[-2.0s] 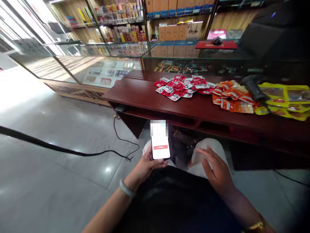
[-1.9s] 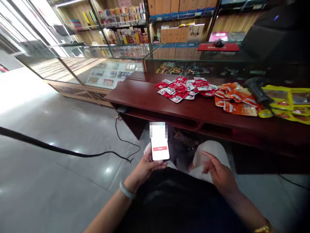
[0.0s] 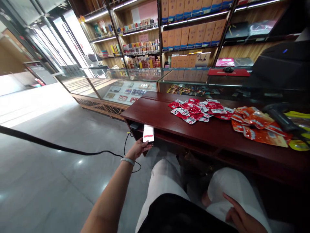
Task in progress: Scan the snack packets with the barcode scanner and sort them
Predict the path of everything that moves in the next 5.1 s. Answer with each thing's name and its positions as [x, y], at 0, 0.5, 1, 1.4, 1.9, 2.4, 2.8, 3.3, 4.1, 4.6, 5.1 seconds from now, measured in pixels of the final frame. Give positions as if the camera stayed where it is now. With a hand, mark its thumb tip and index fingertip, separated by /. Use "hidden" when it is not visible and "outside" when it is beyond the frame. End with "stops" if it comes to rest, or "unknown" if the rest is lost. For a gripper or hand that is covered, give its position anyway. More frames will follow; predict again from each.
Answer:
smartphone: [148, 133] [144, 131] [143, 129] [144, 129] [143, 129] [143, 129] [143, 129] [143, 129] [143, 129] hidden hidden
black barcode scanner: [282, 116] [282, 116] [282, 116] [282, 116] [282, 116] [282, 117] [280, 116] outside [238, 123] [211, 88] [178, 74]
red and white snack packet: hidden hidden hidden hidden hidden hidden hidden hidden [179, 105] [185, 87] [165, 74]
left hand: [149, 142]/[148, 139] [139, 134]/[139, 136] [139, 131]/[139, 133] [139, 132]/[139, 134] [150, 144]/[145, 144] [178, 168]/[173, 161] [173, 167]/[169, 160] [176, 166]/[173, 160] [183, 110]/[179, 108] [182, 110]/[182, 105] [168, 94]/[166, 96]
right hand: [231, 210]/[223, 196] [228, 210]/[221, 198] [229, 212]/[222, 200] [229, 213]/[222, 200] [260, 190]/[254, 182] [279, 126]/[291, 124] [273, 124]/[285, 129] [305, 116]/[309, 124] [249, 130]/[221, 126] [213, 94]/[208, 105] [176, 77]/[176, 87]

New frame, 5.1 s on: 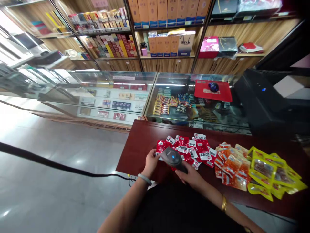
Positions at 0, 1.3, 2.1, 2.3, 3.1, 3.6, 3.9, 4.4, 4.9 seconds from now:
black barcode scanner: [173, 159] [183, 157] [169, 158] [169, 159] [188, 162] [180, 162] [174, 160] [183, 157] [198, 158]
red and white snack packet: [159, 155] [145, 138] stops
red and white snack packet: [162, 145] [165, 143] [154, 142] [150, 143] [147, 136] stops
red and white snack packet: hidden hidden hidden hidden [172, 156] [163, 151] [154, 148] [154, 139] [153, 137]
left hand: [162, 154]/[160, 152] [168, 145]/[163, 139] [154, 144]/[151, 142] [149, 145]/[146, 143] [175, 161]/[169, 151] [162, 153]/[158, 148] [153, 149]/[148, 146] [158, 143]/[149, 135] [170, 144]/[169, 136]
right hand: [173, 170]/[171, 164] [183, 165]/[182, 161] [172, 169]/[170, 163] [172, 170]/[171, 163] [191, 172]/[189, 170] [183, 171]/[181, 166] [178, 170]/[177, 165] [185, 166]/[183, 163] [200, 167]/[197, 165]

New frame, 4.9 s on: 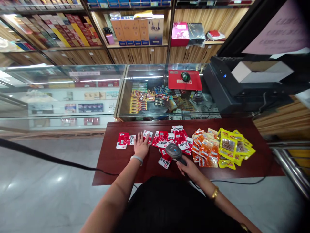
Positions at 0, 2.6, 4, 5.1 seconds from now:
black barcode scanner: [175, 153] [168, 155] [176, 153] [153, 154]
red and white snack packet: [147, 137] [137, 134] stops
red and white snack packet: [158, 138] [152, 137] [131, 140] [131, 140]
left hand: [150, 143]/[148, 134] [152, 141]/[149, 140] [164, 146]/[159, 137] unknown
right hand: [177, 162]/[176, 159] [169, 164]/[167, 157] [177, 163]/[176, 158] [156, 163]/[155, 159]

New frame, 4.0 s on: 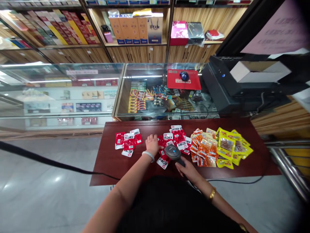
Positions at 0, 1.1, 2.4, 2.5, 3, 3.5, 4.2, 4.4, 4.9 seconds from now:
black barcode scanner: [174, 153] [151, 154] [167, 159] [168, 160] [159, 160] [172, 156] [170, 154] [162, 154] [157, 155]
red and white snack packet: [160, 141] hidden [138, 146] [138, 146] hidden hidden hidden hidden hidden
red and white snack packet: [168, 138] [168, 138] [159, 145] [157, 144] [131, 142] [130, 141] [130, 141] [130, 141] hidden
red and white snack packet: hidden hidden hidden hidden [161, 140] [161, 140] [153, 143] [148, 145] [121, 143]
right hand: [175, 163]/[174, 158] [154, 164]/[153, 160] unknown

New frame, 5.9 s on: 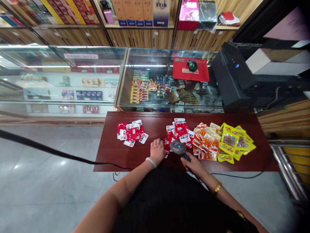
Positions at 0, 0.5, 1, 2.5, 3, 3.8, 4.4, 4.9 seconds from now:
black barcode scanner: [179, 149] [164, 150] [158, 153] [170, 149] [156, 152] [181, 151] [181, 151] [161, 151]
red and white snack packet: [166, 149] [154, 146] [131, 148] [130, 148] hidden hidden hidden hidden
red and white snack packet: hidden hidden [169, 134] [152, 138] [130, 146] [129, 145] [129, 145] hidden
red and white snack packet: hidden hidden hidden hidden [172, 138] [173, 137] [164, 138] [144, 142]
left hand: [168, 152]/[163, 144] [156, 150]/[151, 147] [134, 151]/[127, 151] [150, 138]/[145, 135] [130, 147]/[124, 145] [170, 135]/[168, 130] [159, 136]/[156, 135] [139, 141]/[136, 140]
right hand: [181, 158]/[180, 154] [167, 160]/[165, 154] [162, 162]/[161, 156] [172, 159]/[170, 152] [160, 162]/[159, 156] [183, 161]/[182, 156] [184, 160]/[182, 154] [165, 160]/[164, 155]

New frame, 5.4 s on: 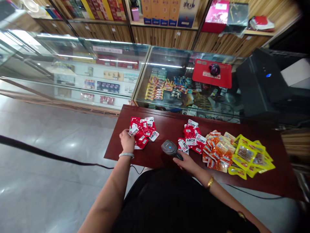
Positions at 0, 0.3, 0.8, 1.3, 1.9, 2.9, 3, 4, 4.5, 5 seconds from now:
black barcode scanner: [170, 148] [181, 152] [195, 157] [181, 150] [167, 148] [191, 158] [192, 158] [166, 155] [182, 154] [196, 154]
red and white snack packet: [183, 145] [183, 145] [182, 144] [165, 145] [137, 131] [150, 147] [150, 147] hidden hidden hidden
red and white snack packet: hidden hidden hidden hidden [184, 148] [185, 146] [185, 146] [150, 134] [136, 129] [139, 126]
left hand: [133, 134]/[128, 130] [164, 138]/[163, 133] [183, 147]/[179, 140] [164, 149]/[160, 145] [143, 138]/[138, 136] [184, 147]/[181, 137] [185, 147]/[181, 138] unknown
right hand: [173, 159]/[172, 153] [183, 162]/[180, 157] [197, 168]/[194, 162] [184, 160]/[181, 153] [170, 159]/[168, 152] [193, 169]/[192, 162] [194, 169]/[192, 162] [170, 167]/[168, 158] [186, 165]/[183, 158] [198, 165]/[194, 159]

